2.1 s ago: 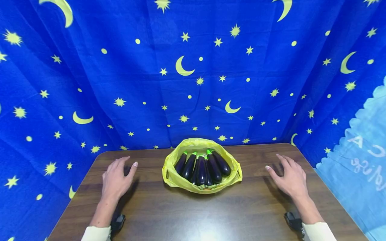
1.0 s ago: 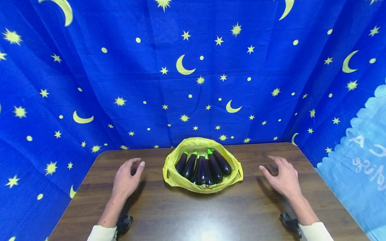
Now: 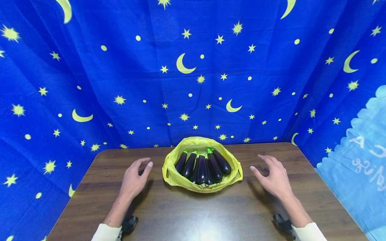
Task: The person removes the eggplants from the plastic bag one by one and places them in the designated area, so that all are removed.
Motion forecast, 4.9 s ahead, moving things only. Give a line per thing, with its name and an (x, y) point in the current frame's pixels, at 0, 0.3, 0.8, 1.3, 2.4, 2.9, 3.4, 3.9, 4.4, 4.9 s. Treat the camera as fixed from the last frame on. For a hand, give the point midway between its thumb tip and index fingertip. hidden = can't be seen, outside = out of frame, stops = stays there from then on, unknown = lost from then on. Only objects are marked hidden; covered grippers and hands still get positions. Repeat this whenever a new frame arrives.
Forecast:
left hand: (148, 161) (154, 160) (160, 159) (165, 159) (170, 161) stops
right hand: (254, 162) (250, 161) (243, 160) (235, 160) (211, 159) (205, 160) (200, 163) (199, 165) stops

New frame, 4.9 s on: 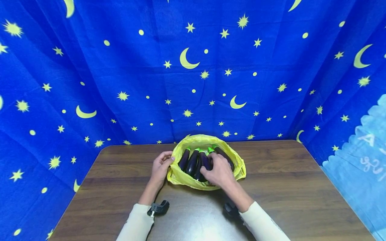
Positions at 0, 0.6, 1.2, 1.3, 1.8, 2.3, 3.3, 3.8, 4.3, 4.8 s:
dark purple eggplant: (205, 163) (205, 162) (208, 159) (208, 159) (212, 156) (216, 155) (230, 149) (236, 149) (241, 148) (245, 148)
right hand: (204, 164) (205, 162) (207, 161) (207, 161) (211, 158) (215, 156) (229, 150) (235, 149) (241, 148) (246, 149)

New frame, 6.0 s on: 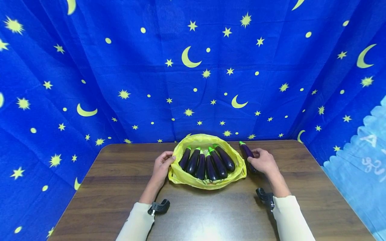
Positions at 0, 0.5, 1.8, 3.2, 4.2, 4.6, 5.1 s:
right hand: (250, 156) (250, 158) (251, 158) (245, 150) (238, 151) (235, 152) (231, 154)

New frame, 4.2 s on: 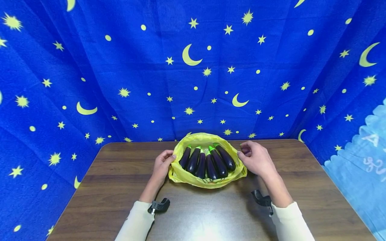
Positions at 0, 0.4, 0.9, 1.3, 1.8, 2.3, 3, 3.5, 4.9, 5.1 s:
right hand: (239, 150) (236, 151) (232, 153) (229, 154) (226, 155) stops

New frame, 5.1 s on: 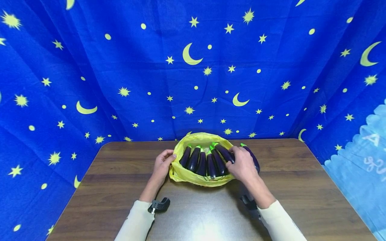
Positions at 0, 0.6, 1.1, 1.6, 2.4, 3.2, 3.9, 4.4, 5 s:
dark purple eggplant: (226, 154) (225, 155) (225, 155) (226, 153) (229, 152) (234, 153) (240, 154) (244, 156) (248, 156)
right hand: (228, 157) (228, 158) (227, 158) (228, 157) (231, 157) (237, 158) (243, 159) (247, 160) (251, 161)

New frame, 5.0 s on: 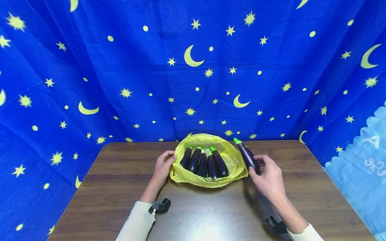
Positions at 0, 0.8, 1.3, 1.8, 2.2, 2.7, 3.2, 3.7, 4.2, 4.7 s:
dark purple eggplant: (249, 157) (252, 157) (255, 157) (259, 156) (261, 157) (262, 157) (262, 159) stops
right hand: (251, 163) (255, 162) (258, 161) (262, 160) (264, 160) (265, 161) (265, 163) (264, 163) (264, 162) (262, 160)

